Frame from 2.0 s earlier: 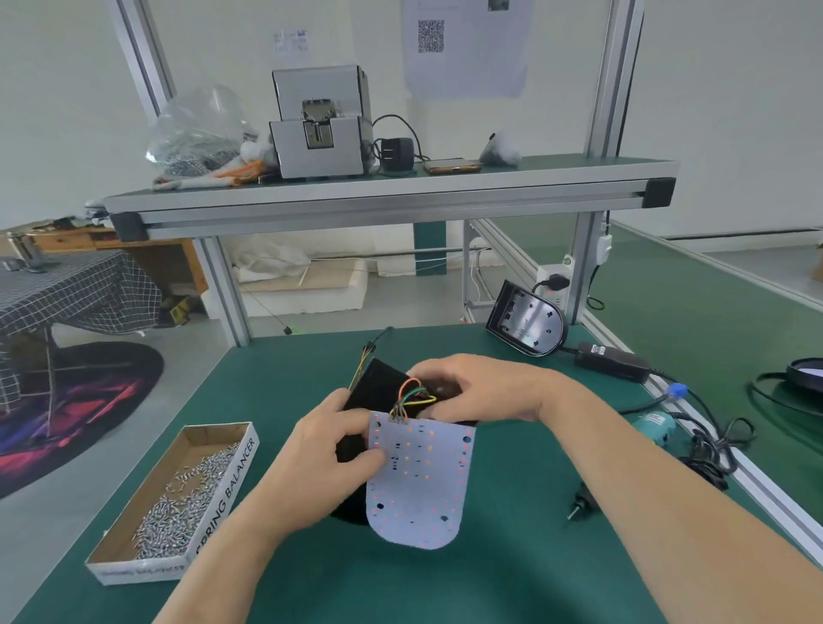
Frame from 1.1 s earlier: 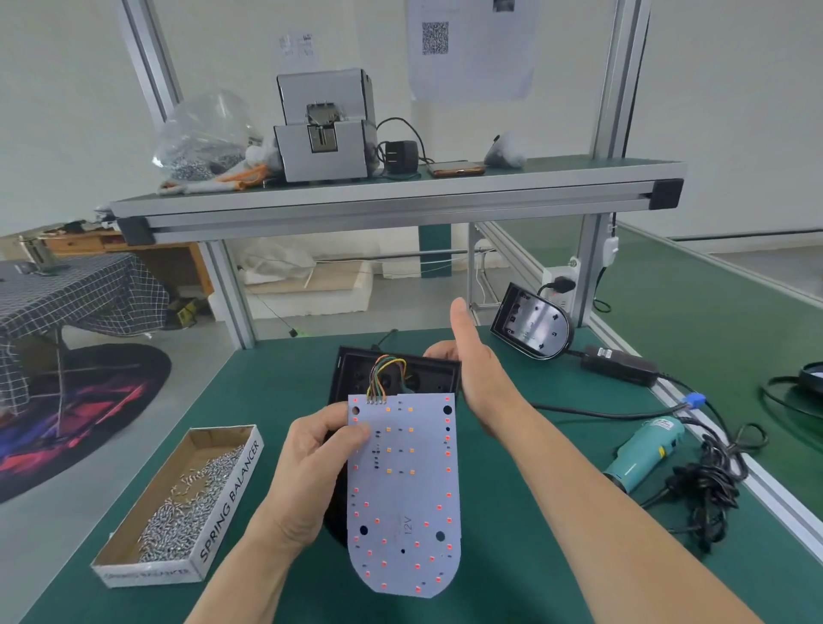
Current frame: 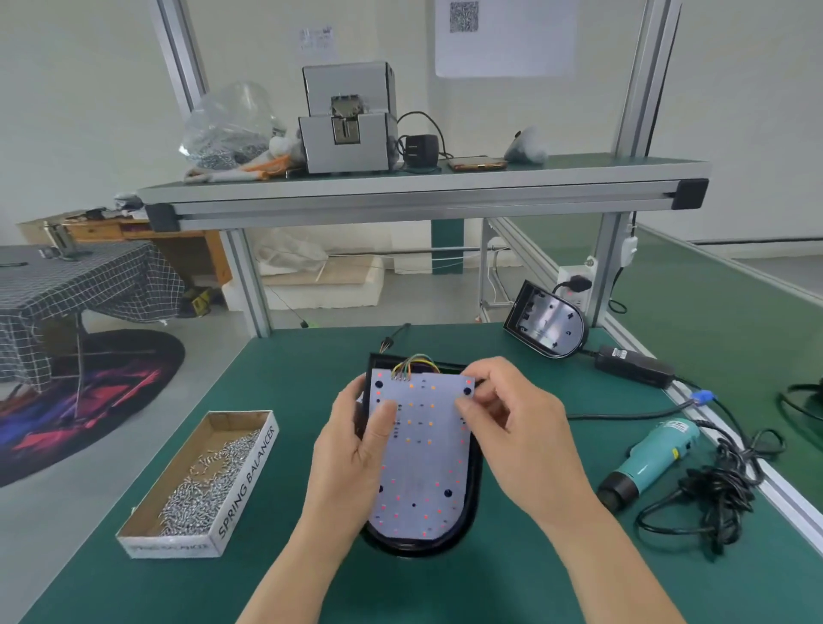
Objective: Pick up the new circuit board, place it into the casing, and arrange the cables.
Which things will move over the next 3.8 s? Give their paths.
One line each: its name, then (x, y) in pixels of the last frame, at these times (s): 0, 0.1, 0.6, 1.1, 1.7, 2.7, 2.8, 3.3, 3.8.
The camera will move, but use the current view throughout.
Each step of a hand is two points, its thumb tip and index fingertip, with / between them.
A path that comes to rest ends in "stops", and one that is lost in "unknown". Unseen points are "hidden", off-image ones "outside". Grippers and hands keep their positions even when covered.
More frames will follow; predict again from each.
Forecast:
white LED circuit board with cable: (420, 454) (416, 458) (420, 485) (413, 476) (430, 511) (415, 501) hidden hidden hidden
black plastic casing: (420, 457) (417, 458) (422, 486) (415, 477) (433, 510) (407, 483) (395, 489) (362, 493) (392, 515)
left hand: (387, 395)/(381, 375) (387, 399)/(385, 388) (389, 415)/(401, 412) (400, 430)/(389, 403) (418, 431)/(412, 411) (385, 458)/(385, 432) (379, 455)/(380, 432) (328, 439)/(329, 429) (414, 449)/(420, 434)
right hand: (462, 399)/(460, 387) (462, 407)/(460, 387) (451, 439)/(432, 419) (488, 399)/(461, 380) (459, 427)/(455, 419) (464, 484)/(431, 412) (438, 486)/(408, 443) (426, 463)/(421, 475) (405, 436)/(401, 455)

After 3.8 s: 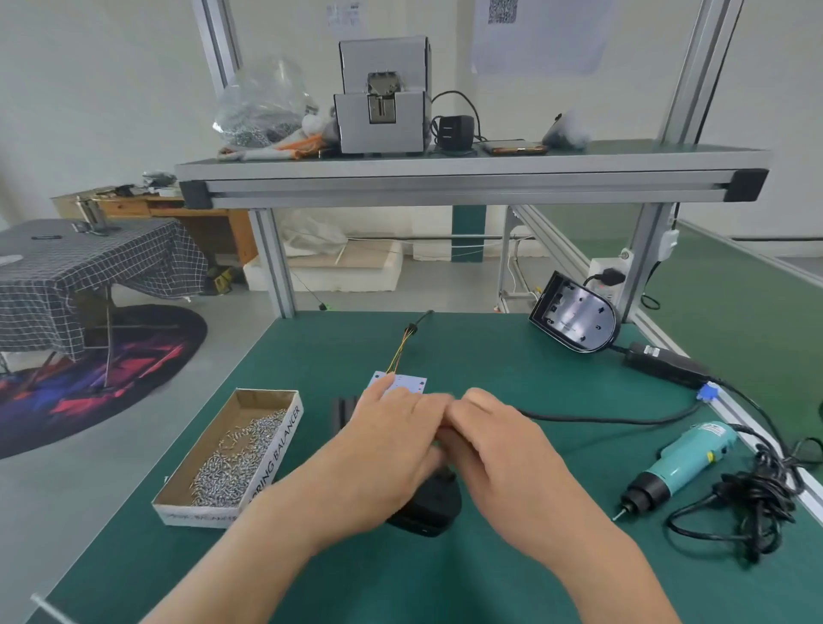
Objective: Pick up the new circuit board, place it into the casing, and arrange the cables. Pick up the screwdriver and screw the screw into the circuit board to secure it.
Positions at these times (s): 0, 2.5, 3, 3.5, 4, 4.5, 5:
white LED circuit board with cable: hidden hidden (421, 466) (466, 441) (469, 441) (467, 461) (472, 462)
black plastic casing: (422, 502) hidden (439, 456) (466, 444) (470, 443) (469, 460) (473, 461)
right hand: (438, 424)/(434, 444) (456, 394)/(447, 360) (464, 402)/(450, 363) (478, 382)/(473, 371) (480, 386)/(477, 372) (486, 475)/(504, 482) (490, 472)/(507, 483)

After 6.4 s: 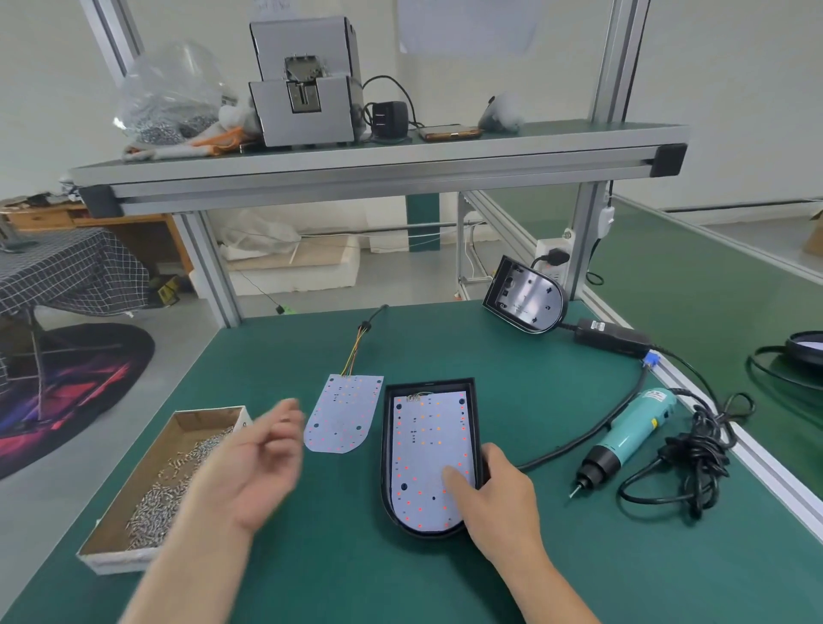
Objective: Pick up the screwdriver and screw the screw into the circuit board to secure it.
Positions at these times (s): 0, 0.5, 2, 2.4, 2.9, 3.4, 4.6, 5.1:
white LED circuit board with cable: (430, 461) (459, 459) (460, 465) (460, 465) (460, 465) (460, 465) (451, 454) (451, 453)
black plastic casing: (431, 458) (443, 456) (441, 458) (441, 458) (441, 458) (441, 458) (449, 458) (448, 458)
teal electric screwdriver: (628, 436) (628, 436) (554, 326) (562, 325) (555, 332) (556, 336) (538, 336) (534, 338)
small silver screws: (274, 448) (436, 439) (440, 447) (440, 445) (445, 436) (450, 427) hidden hidden
left hand: (292, 409)/(294, 402) (451, 423)/(450, 422) (451, 420)/(456, 425) (455, 425)/(458, 427) (453, 427)/(459, 428) (457, 429)/(459, 424) (471, 434)/(462, 439) (470, 434)/(465, 438)
right hand: (451, 468)/(468, 477) (451, 472)/(472, 469) (523, 310)/(534, 309) (531, 300)/(538, 313) (526, 308)/(537, 324) (528, 310)/(538, 327) (507, 319)/(523, 352) (499, 325)/(516, 353)

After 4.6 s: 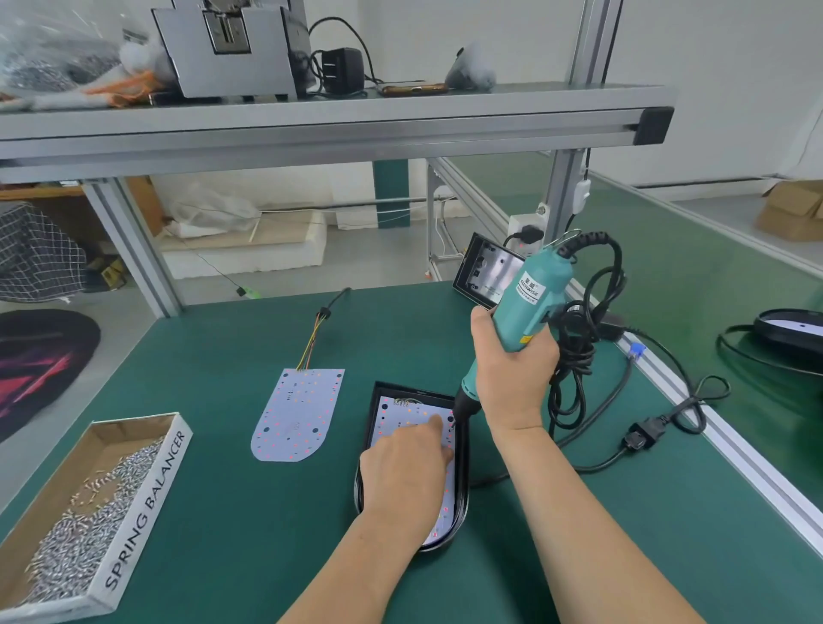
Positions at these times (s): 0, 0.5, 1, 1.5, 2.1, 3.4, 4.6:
white LED circuit board with cable: (418, 461) (417, 461) (419, 464) (415, 486) (415, 486) (415, 486) (400, 464)
teal electric screwdriver: (514, 328) (509, 329) (547, 321) (583, 351) (584, 362) (597, 350) (461, 385)
left hand: (440, 434)/(430, 441) (439, 434)/(433, 440) (439, 439)/(434, 434) (403, 460)/(417, 444) (409, 443)/(418, 451) (353, 403)/(360, 436) (406, 464)/(375, 481)
right hand: (479, 308)/(496, 344) (470, 314)/(489, 346) (507, 291)/(513, 315) (551, 306)/(559, 335) (545, 314)/(552, 344) (555, 306)/(560, 329) (416, 373)/(441, 411)

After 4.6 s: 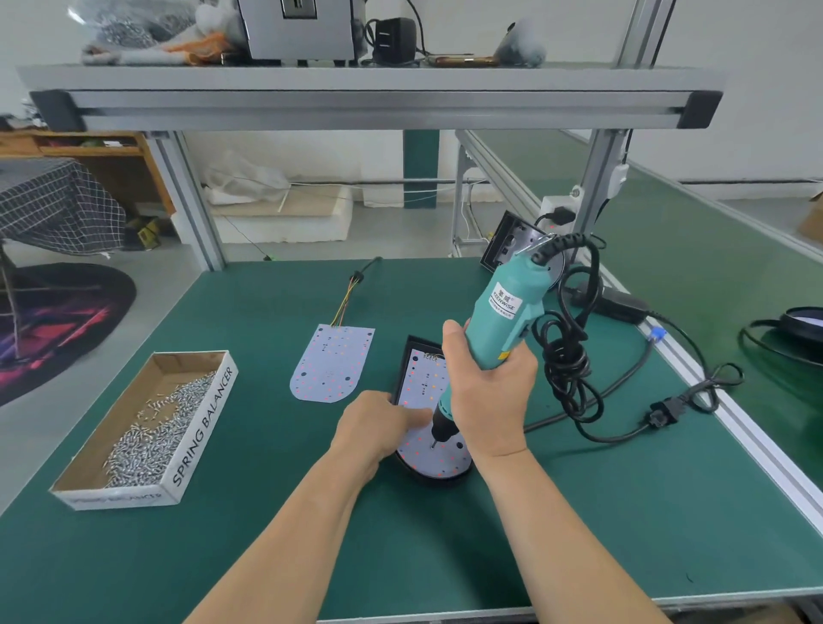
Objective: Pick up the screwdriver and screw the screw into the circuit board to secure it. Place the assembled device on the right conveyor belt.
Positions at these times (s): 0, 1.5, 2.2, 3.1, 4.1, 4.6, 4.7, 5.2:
white LED circuit board with cable: (427, 409) (454, 418) (454, 418) (436, 422) (436, 422) (437, 417) (436, 416) (416, 380)
black plastic casing: (427, 409) (451, 412) (451, 412) (436, 419) (436, 420) (437, 415) (437, 414) (415, 377)
teal electric screwdriver: (491, 337) (663, 304) (644, 304) (491, 258) (458, 260) (505, 255) (552, 256) (655, 376)
left hand: (429, 413)/(401, 425) (441, 386)/(450, 384) (448, 381)/(444, 381) (427, 397)/(416, 403) (433, 393)/(429, 399) (433, 396)/(425, 400) (433, 395)/(423, 402) (395, 365)/(400, 372)
right hand: (451, 323)/(471, 359) (609, 265)/(618, 289) (602, 261)/(614, 277) (462, 244)/(469, 278) (430, 253)/(447, 284) (474, 237)/(475, 264) (525, 232)/(526, 250) (645, 339)/(693, 360)

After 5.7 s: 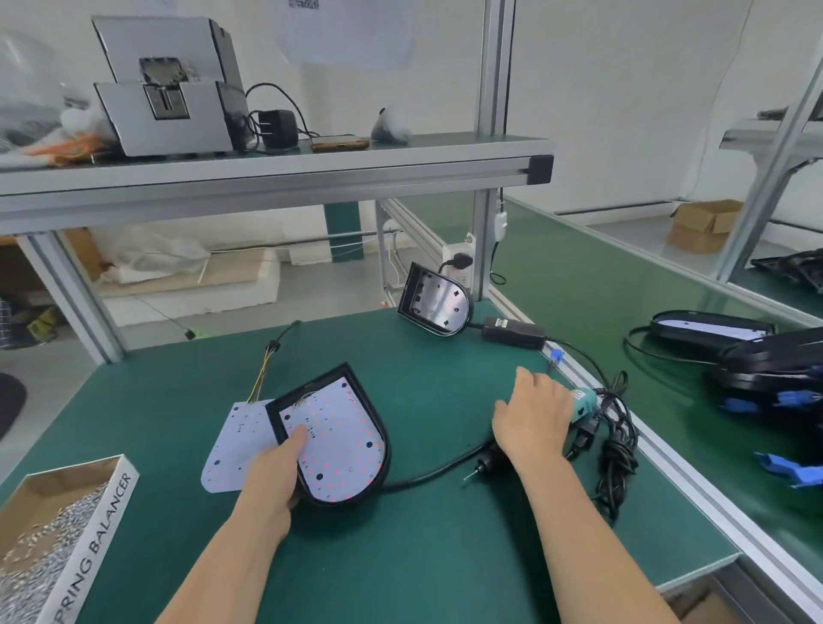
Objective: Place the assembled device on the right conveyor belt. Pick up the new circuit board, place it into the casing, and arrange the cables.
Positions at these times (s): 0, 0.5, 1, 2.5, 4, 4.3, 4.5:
white LED circuit board with cable: (334, 440) (333, 439) (343, 445) hidden (677, 333) stops
black plastic casing: (332, 436) (331, 435) (340, 442) hidden (677, 336) stops
black casing with shiny metal insert: (436, 301) (436, 301) (436, 301) (436, 301) (436, 299) (430, 303) (429, 322)
right hand: (506, 399)/(522, 376) (506, 400)/(509, 387) (466, 402)/(480, 383) unknown

